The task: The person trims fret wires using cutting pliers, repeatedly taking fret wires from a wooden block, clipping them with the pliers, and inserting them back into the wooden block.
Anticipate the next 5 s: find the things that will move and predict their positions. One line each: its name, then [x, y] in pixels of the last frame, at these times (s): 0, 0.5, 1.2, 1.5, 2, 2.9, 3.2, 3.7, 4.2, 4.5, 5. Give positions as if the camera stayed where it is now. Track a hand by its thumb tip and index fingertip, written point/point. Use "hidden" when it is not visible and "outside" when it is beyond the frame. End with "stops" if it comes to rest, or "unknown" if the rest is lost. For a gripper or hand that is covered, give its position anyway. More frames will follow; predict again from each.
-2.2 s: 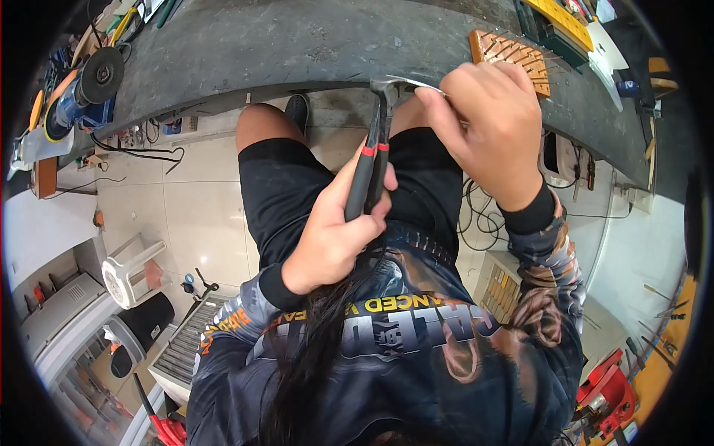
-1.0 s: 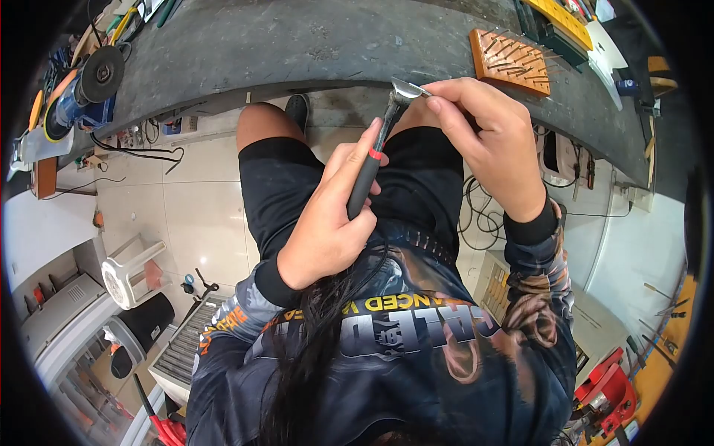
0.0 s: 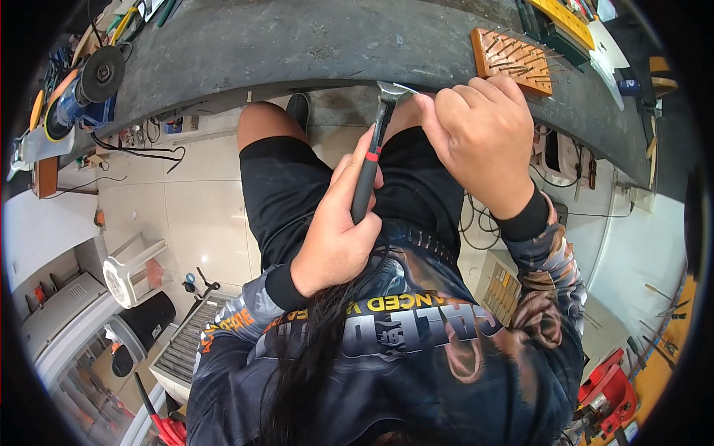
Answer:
end-cutting pliers with black and red handles: [373, 157] [376, 161] [373, 162] [383, 154] [400, 152] [390, 149] [389, 150] [388, 150] [387, 153] [387, 157] [387, 161]
silver fret wire: [411, 90] [422, 91] [413, 91] [435, 85] [558, 61] [540, 57] hidden hidden hidden hidden hidden
silver fret wire: hidden hidden hidden hidden hidden hidden [538, 56] [557, 47] [457, 86] [437, 98] [436, 103]
left hand: [366, 219]/[368, 132] [366, 217]/[376, 124] [368, 220]/[374, 133] [381, 223]/[390, 140] [392, 227]/[409, 138] [381, 221]/[400, 140] [379, 221]/[397, 137] [376, 220]/[395, 139] [370, 213]/[394, 132] stops
right hand: [419, 102]/[453, 122] [431, 108]/[428, 92] [423, 103]/[457, 122] [439, 103]/[456, 100] [571, 65]/[580, 62] [554, 64]/[561, 59] [555, 63]/[558, 53] [577, 43]/[571, 43] [467, 99]/[459, 82] [445, 111]/[447, 101] [442, 114]/[447, 102]

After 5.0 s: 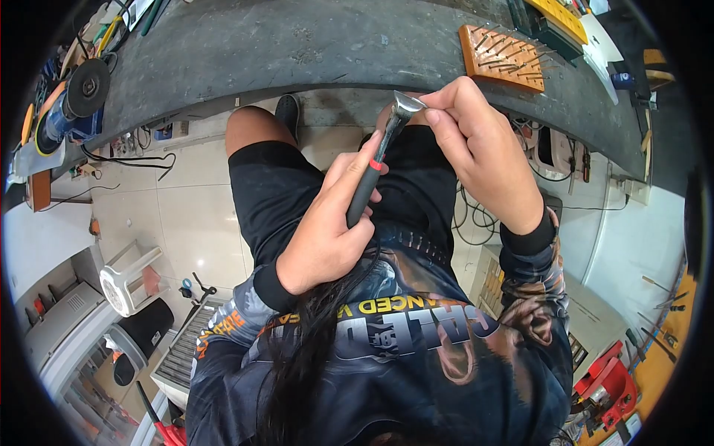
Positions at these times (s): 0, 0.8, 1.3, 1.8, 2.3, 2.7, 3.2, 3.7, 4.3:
end-cutting pliers with black and red handles: [375, 166] [363, 158] [370, 162] [367, 163] [380, 164] [367, 158] stops
silver fret wire: [423, 106] [406, 91] [411, 96] [407, 97] [436, 78] [414, 89] [419, 98] stops
left hand: [359, 221]/[379, 132] [358, 219]/[363, 134] [358, 222]/[372, 132] [361, 224]/[367, 140] [366, 249]/[395, 147] [354, 224]/[372, 131] [352, 223]/[371, 127] [357, 220]/[366, 128] [359, 219]/[364, 131]
right hand: [429, 117]/[434, 104] [414, 101]/[445, 116] [423, 112]/[414, 90] [415, 109]/[443, 117] [430, 80]/[433, 69] [433, 100]/[419, 86] [437, 109]/[421, 89] [436, 111]/[419, 91] [431, 107]/[454, 116]

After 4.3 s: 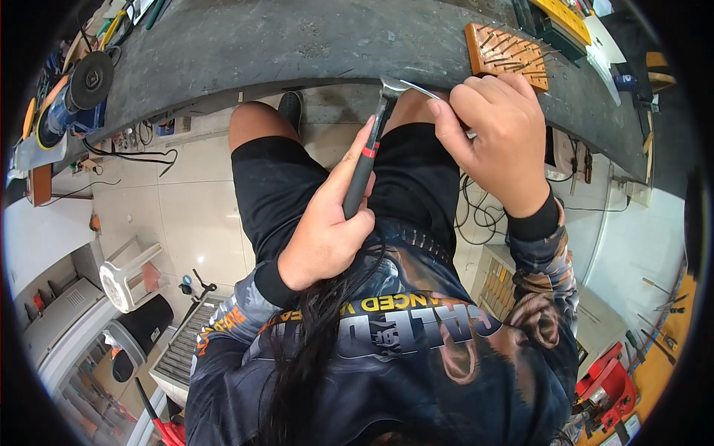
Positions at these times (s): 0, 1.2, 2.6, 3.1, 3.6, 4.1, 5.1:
silver fret wire: [422, 90] [416, 90] [429, 80] [544, 51] [533, 50] hidden hidden
silver fret wire: hidden hidden hidden hidden hidden [525, 51] [436, 84]
left hand: [363, 214]/[369, 126] [362, 216]/[362, 125] [383, 231]/[395, 151] [374, 222]/[381, 125] [370, 220]/[383, 126] [367, 220]/[381, 133] [358, 213]/[375, 123]
right hand: [437, 103]/[460, 112] [427, 108]/[405, 81] [448, 97]/[462, 90] [555, 51]/[565, 50] [547, 49]/[559, 47] [538, 50]/[545, 42] [448, 96]/[446, 84]

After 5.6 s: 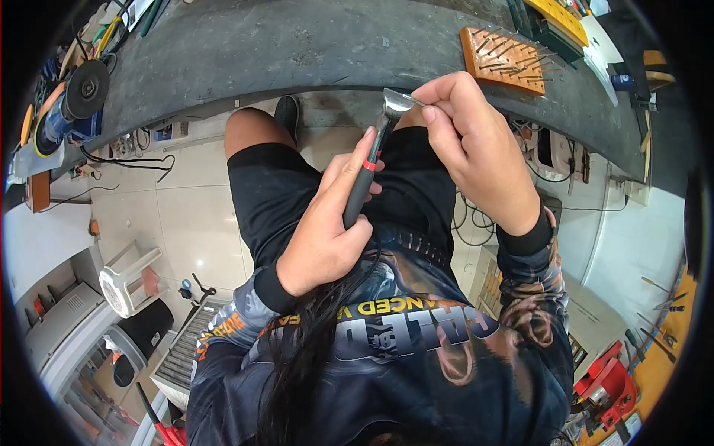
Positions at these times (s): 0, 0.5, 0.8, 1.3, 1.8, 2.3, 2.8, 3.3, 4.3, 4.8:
silver fret wire: [418, 101] [415, 104] [412, 101] [399, 95] [407, 93] [407, 100] [402, 96] [398, 90] [409, 97] [407, 96]
left hand: [357, 224]/[372, 129] [361, 227]/[374, 136] [360, 227]/[366, 138] [356, 221]/[354, 137] [354, 224]/[359, 128] [357, 225]/[368, 132] [359, 229]/[364, 139] [366, 243]/[387, 149] [352, 222]/[365, 126] [356, 224]/[362, 136]
right hand: [427, 115]/[427, 98] [423, 116]/[424, 99] [420, 112]/[432, 106] [410, 106]/[444, 123] [422, 107]/[413, 81] [418, 113]/[408, 94] [410, 108]/[440, 120] [399, 104]/[406, 89] [420, 108]/[412, 92] [422, 108]/[441, 114]

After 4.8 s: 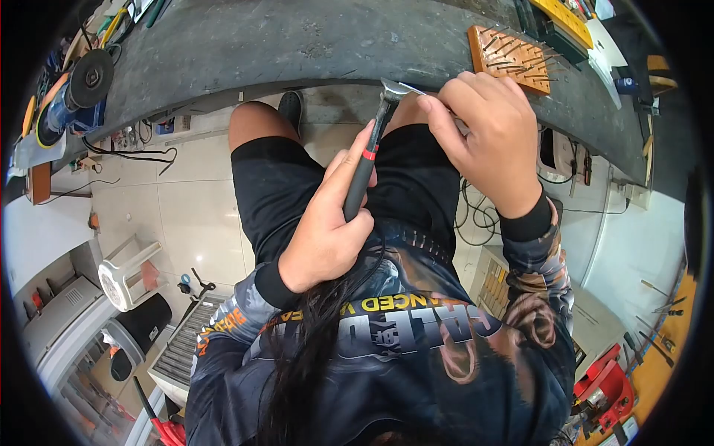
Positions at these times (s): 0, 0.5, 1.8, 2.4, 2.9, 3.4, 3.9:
silver fret wire: [416, 90] [403, 89] [416, 91] [411, 80] [552, 48] [530, 50] hidden
left hand: [361, 217]/[369, 130] [359, 216]/[360, 132] [359, 218]/[365, 125] [366, 221]/[369, 132] [372, 231]/[386, 135] [368, 225]/[381, 133] [367, 224]/[382, 135]
right hand: [430, 103]/[449, 109] [409, 99]/[442, 117] [424, 106]/[441, 106] [423, 93]/[449, 102] [578, 54]/[577, 52] [544, 48]/[555, 48] [530, 47]/[536, 41]

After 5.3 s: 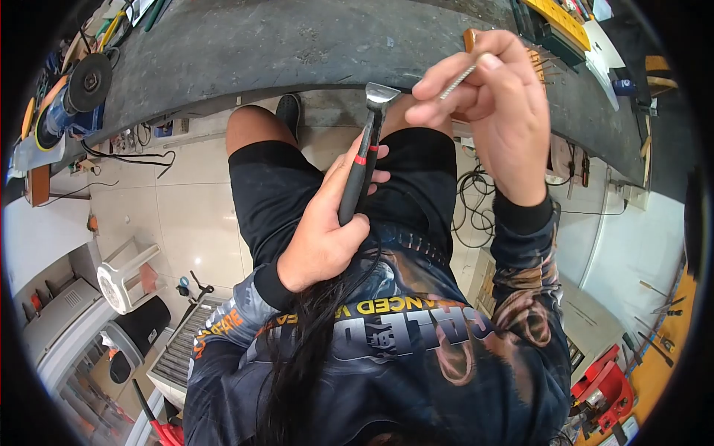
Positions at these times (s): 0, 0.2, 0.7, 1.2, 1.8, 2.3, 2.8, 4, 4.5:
silver fret wire: [459, 80] [447, 52] [417, 85] [410, 98] [410, 100] [410, 98] [397, 95] [405, 96] [412, 85]
left hand: [355, 223]/[370, 139] [352, 222]/[365, 136] [350, 215]/[364, 128] [348, 219]/[366, 132] [350, 219]/[368, 130] [359, 221]/[364, 134] [360, 222]/[357, 139] [356, 223]/[362, 136] [368, 236]/[377, 140]
right hand: [482, 47]/[460, 43] [460, 53]/[439, 54] [426, 94]/[426, 88] [417, 107]/[421, 101] [417, 110]/[425, 106] [417, 110]/[438, 114] [408, 107]/[439, 123] [415, 108]/[447, 120] [410, 96]/[431, 94]

